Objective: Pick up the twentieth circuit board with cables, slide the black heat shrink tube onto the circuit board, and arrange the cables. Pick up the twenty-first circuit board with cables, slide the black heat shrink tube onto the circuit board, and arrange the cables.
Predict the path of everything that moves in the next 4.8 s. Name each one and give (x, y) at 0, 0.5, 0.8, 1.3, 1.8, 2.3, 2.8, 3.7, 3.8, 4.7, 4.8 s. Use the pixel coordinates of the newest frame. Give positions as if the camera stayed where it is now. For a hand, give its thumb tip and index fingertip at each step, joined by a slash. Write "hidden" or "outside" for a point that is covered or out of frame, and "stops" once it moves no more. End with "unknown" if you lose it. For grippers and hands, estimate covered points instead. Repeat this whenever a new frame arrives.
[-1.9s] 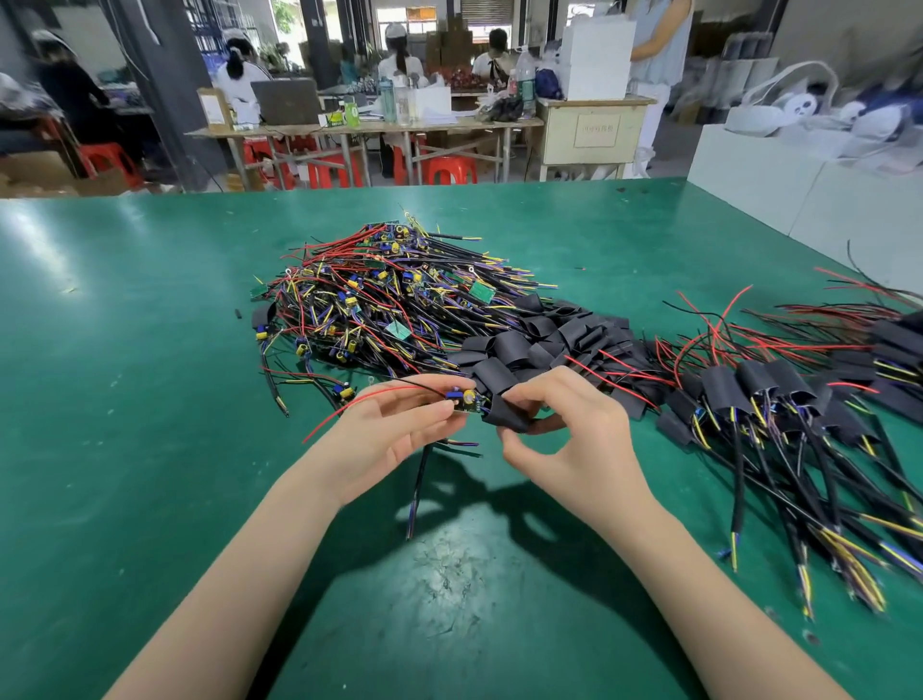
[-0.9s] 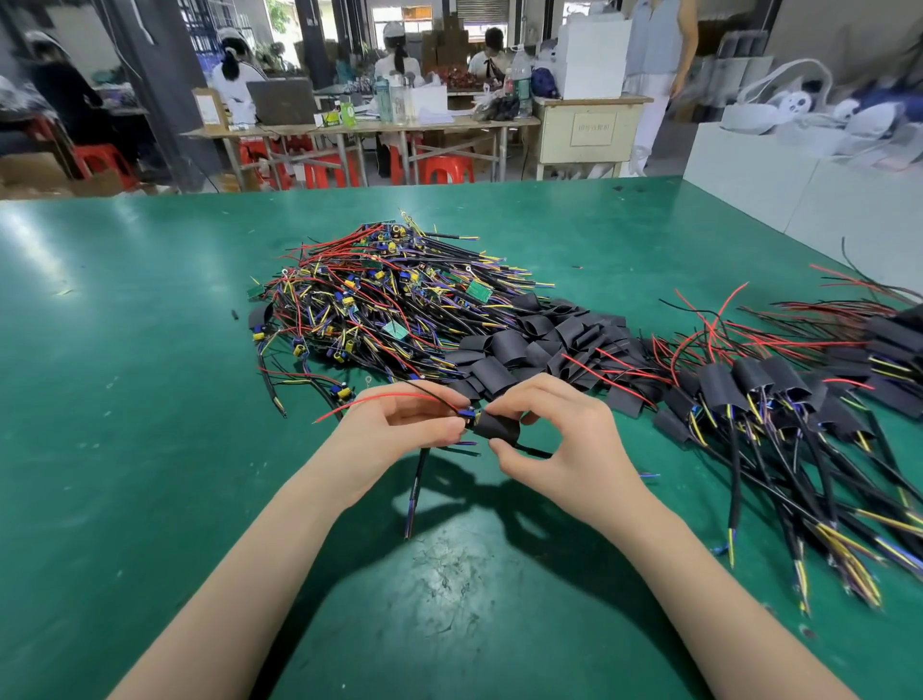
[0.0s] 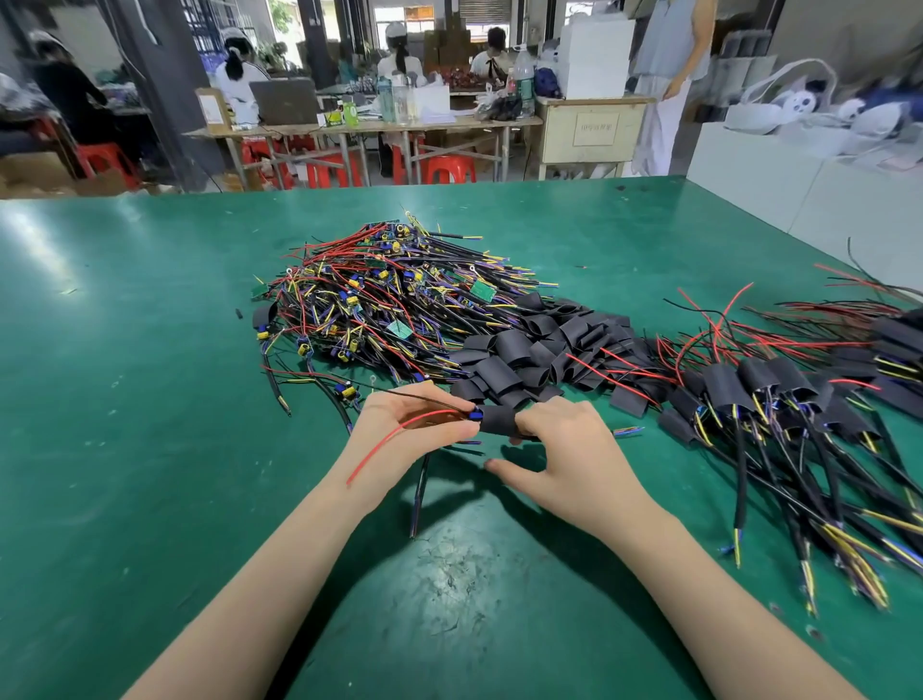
small circuit board with cables: (482, 416) (495, 438) (496, 442) (491, 433) (490, 431) (491, 429) (459, 387) (691, 359) (716, 356) stops
black heat shrink tube: (498, 420) (500, 431) (502, 432) (494, 430) (493, 428) (493, 426) (459, 387) (691, 359) (716, 356) stops
left hand: (475, 431)/(474, 411) (486, 447)/(499, 408) (485, 453)/(503, 410) (484, 449)/(499, 412) (485, 446)/(496, 410) (483, 443)/(496, 409) (442, 387)/(474, 364) (433, 386)/(466, 375) (436, 388)/(466, 376) (345, 318)/(352, 283) (337, 320)/(358, 290)
right hand: (483, 460)/(520, 449) (483, 456)/(490, 446) (485, 455)/(493, 440) (481, 452)/(496, 435) (481, 451)/(504, 432) (482, 456)/(505, 429) (508, 404)/(504, 394) (668, 367)/(661, 360) (584, 395)/(581, 378) (514, 413)/(522, 379) (514, 417)/(516, 385)

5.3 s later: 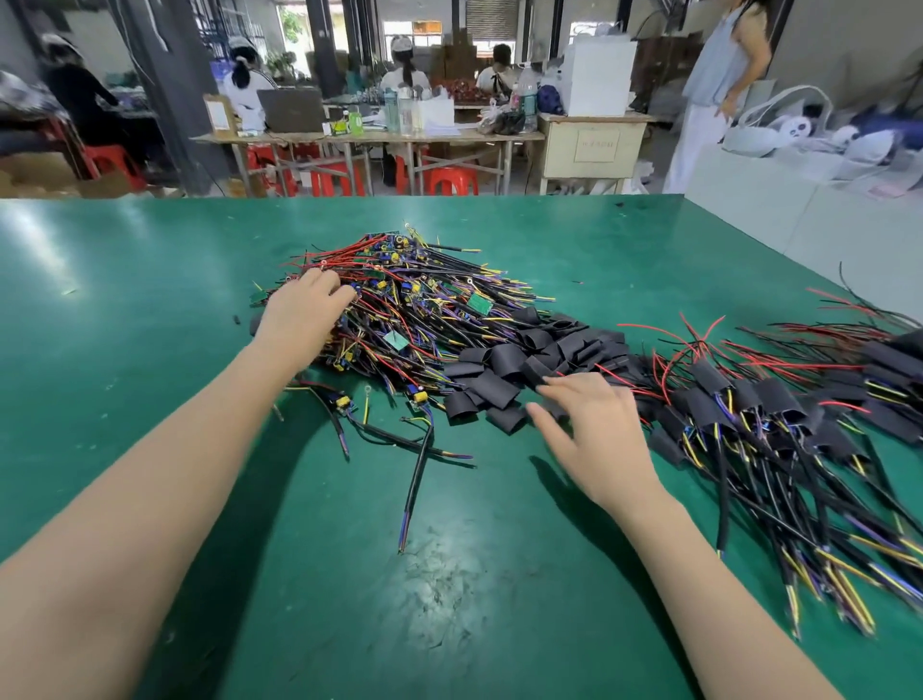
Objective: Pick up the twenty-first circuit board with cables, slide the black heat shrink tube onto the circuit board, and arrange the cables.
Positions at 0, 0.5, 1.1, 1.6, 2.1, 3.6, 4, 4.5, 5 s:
small circuit board with cables: hidden (339, 298) (342, 352) (359, 353) (376, 370) (384, 385) (435, 428) (449, 442) (451, 439)
black heat shrink tube: hidden (518, 435) (536, 438) (543, 438) (558, 403) (545, 419) (506, 440) (487, 450) (493, 449)
left hand: (317, 316)/(337, 292) (351, 304)/(343, 294) (346, 356)/(351, 351) (352, 352)/(367, 342) (367, 368)/(381, 359) (378, 389)/(392, 381) (436, 432)/(442, 424) (455, 449)/(462, 435) (455, 448)/(464, 428)
right hand: (530, 406)/(538, 397) (508, 444)/(536, 438) (516, 442)/(538, 431) (526, 436)/(540, 435) (549, 405)/(556, 401) (541, 430)/(543, 415) (500, 452)/(503, 431) (479, 460)/(482, 437) (492, 465)/(488, 439)

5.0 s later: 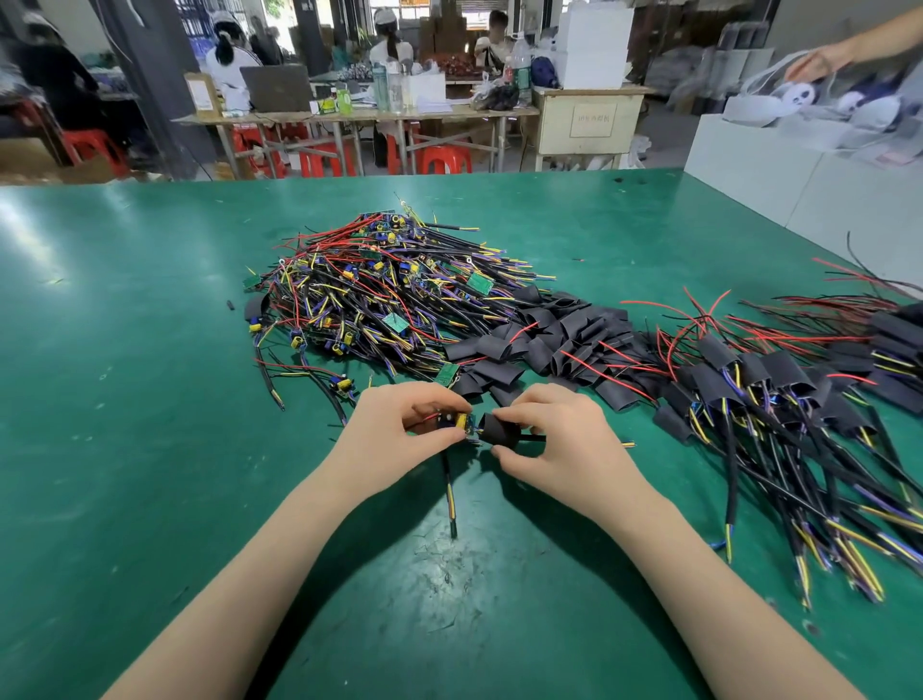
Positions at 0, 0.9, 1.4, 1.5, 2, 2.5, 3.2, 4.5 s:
small circuit board with cables: (456, 421) (459, 425) (460, 421) (461, 421) (462, 418) (462, 418) (466, 422) (478, 421)
left hand: (461, 430)/(469, 409) (481, 445)/(476, 408) (472, 433)/(470, 416) (472, 435)/(472, 416) (464, 423)/(464, 414) (467, 424)/(468, 413) (454, 428)/(458, 417) (470, 434)/(464, 414)

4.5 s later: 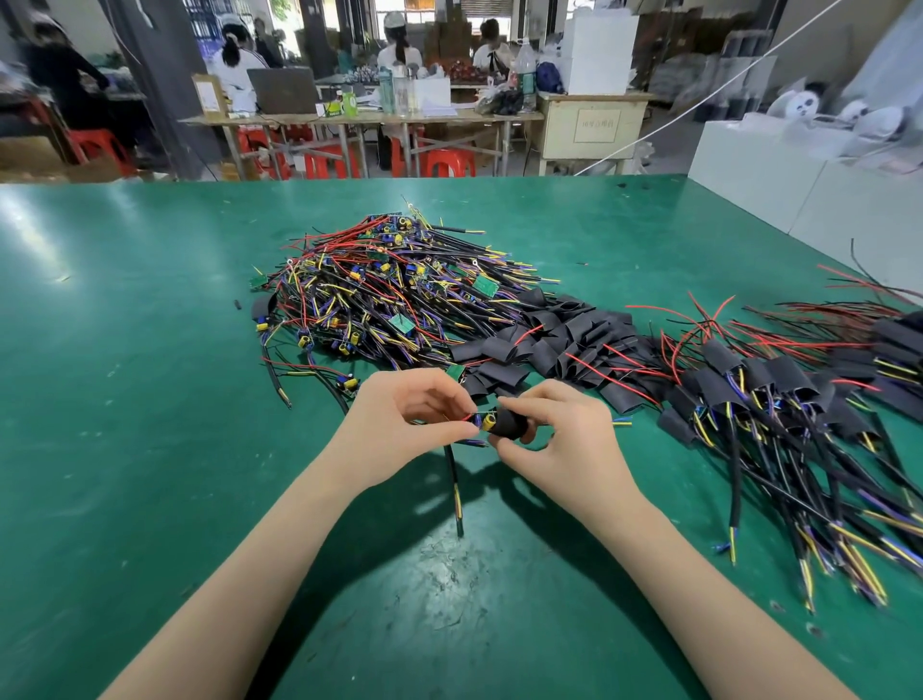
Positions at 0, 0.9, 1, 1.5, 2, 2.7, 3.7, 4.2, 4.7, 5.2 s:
black heat shrink tube: (509, 423) (493, 420) (494, 419) (489, 410) (494, 417) (486, 414) (492, 422) (494, 421) (493, 426) (481, 416)
left hand: (476, 434)/(471, 414) (458, 411)/(458, 405) (460, 412)/(458, 406) (459, 410)/(456, 404) (466, 419)/(461, 410) (461, 413)/(456, 403) (464, 424)/(460, 414) (463, 417)/(461, 410) (465, 431)/(464, 414) (459, 415)/(463, 402)
right hand: (498, 442)/(495, 409) (496, 436)/(493, 424) (499, 428)/(493, 422) (493, 424)/(495, 404) (479, 442)/(511, 444) (501, 426)/(497, 406) (500, 440)/(488, 410) (485, 434)/(484, 404) (483, 437)/(482, 415) (488, 410)/(479, 398)

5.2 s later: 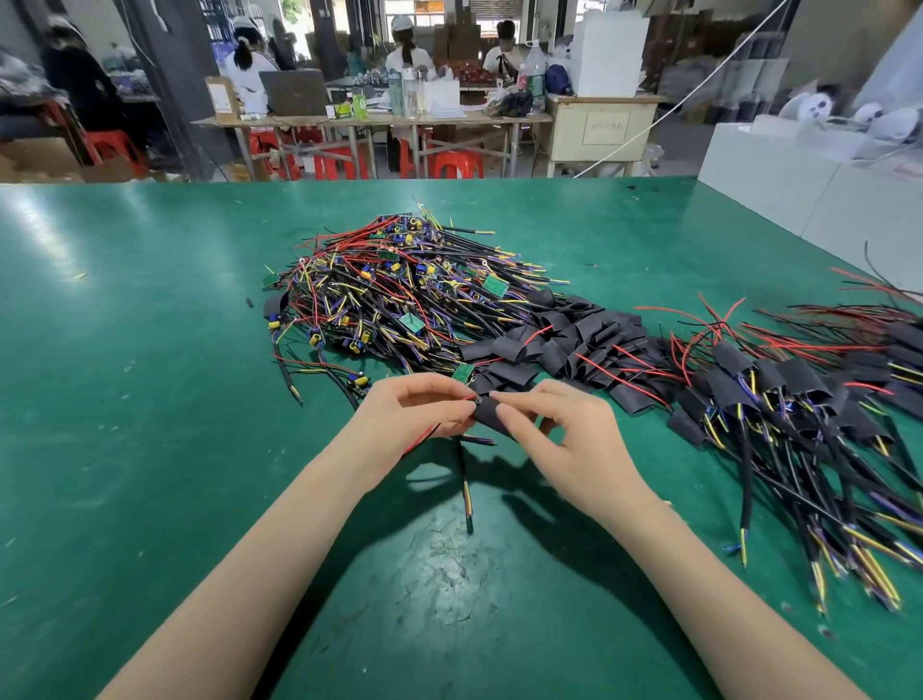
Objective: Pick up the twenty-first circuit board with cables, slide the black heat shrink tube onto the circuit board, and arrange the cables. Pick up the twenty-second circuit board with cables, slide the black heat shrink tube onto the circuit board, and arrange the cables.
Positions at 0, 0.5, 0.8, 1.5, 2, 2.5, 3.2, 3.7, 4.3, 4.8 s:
small circuit board with cables: (489, 411) (495, 412) (490, 411) (531, 372) (740, 361) (725, 365) stops
black heat shrink tube: (492, 414) (496, 412) (490, 411) (531, 372) (740, 361) (725, 365) stops
small circuit board with cables: hidden hidden hidden hidden hidden hidden hidden hidden (366, 306) (366, 332)
black heat shrink tube: (523, 396) (523, 396) (523, 396) (523, 396) (523, 396) (523, 396) (555, 412) (563, 417) (559, 412) (554, 417)
left hand: (470, 413)/(475, 400) (475, 414)/(474, 402) (467, 403)/(475, 393) (471, 387)/(475, 363) (443, 370)/(452, 366) (436, 374)/(444, 369) (348, 309)/(351, 293) (356, 314)/(374, 312) (340, 202)/(331, 201) (391, 385)/(388, 368)
right hand: (499, 408)/(491, 396) (500, 424)/(523, 453) (495, 424)/(509, 441) (540, 387)/(552, 408) (734, 375)/(753, 389) (526, 416)/(534, 395) (551, 422)/(568, 418) (559, 421)/(567, 408) (551, 416)/(559, 407) (545, 422)/(553, 411)

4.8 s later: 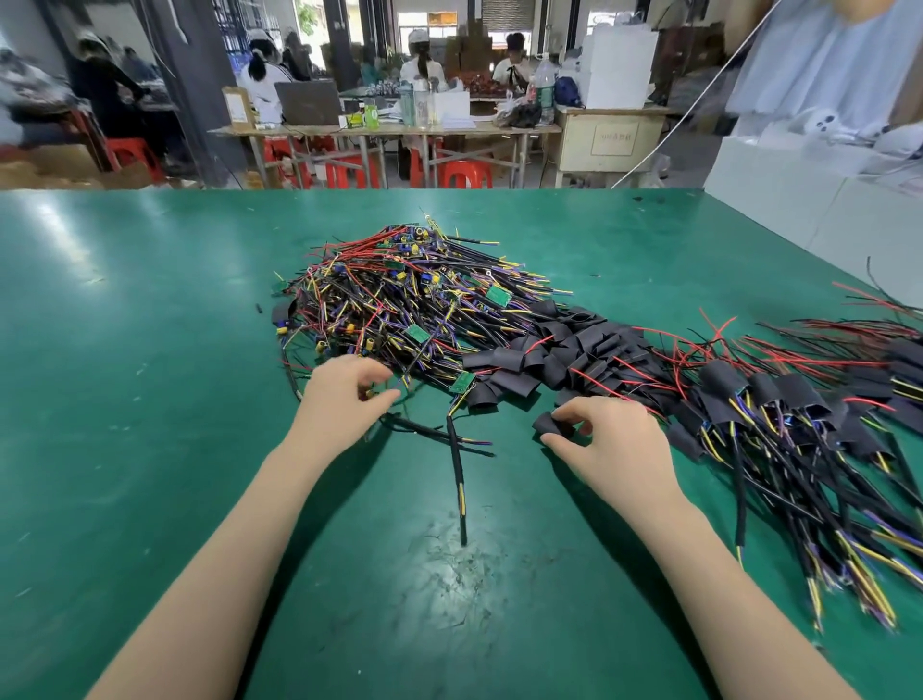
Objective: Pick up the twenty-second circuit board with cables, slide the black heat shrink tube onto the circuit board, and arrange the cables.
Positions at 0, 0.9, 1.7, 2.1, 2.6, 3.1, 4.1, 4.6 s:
small circuit board with cables: (369, 339) (369, 378) (418, 364) (427, 369) (457, 391) (481, 431) (477, 415) (477, 417)
black heat shrink tube: (552, 426) (563, 404) (603, 384) (608, 393) (549, 414) (522, 440) (509, 429) (514, 434)
left hand: (393, 391)/(390, 375) (375, 381)/(377, 367) (412, 370)/(421, 353) (421, 375)/(432, 358) (453, 400)/(459, 385) (484, 445)/(493, 420) (472, 412)/(472, 404) (476, 414)/(453, 402)
right hand: (543, 431)/(552, 420) (558, 417)/(562, 387) (606, 403)/(605, 377) (605, 408)/(603, 381) (552, 432)/(550, 406) (511, 447)/(504, 429) (501, 449)/(494, 412) (514, 448)/(494, 412)

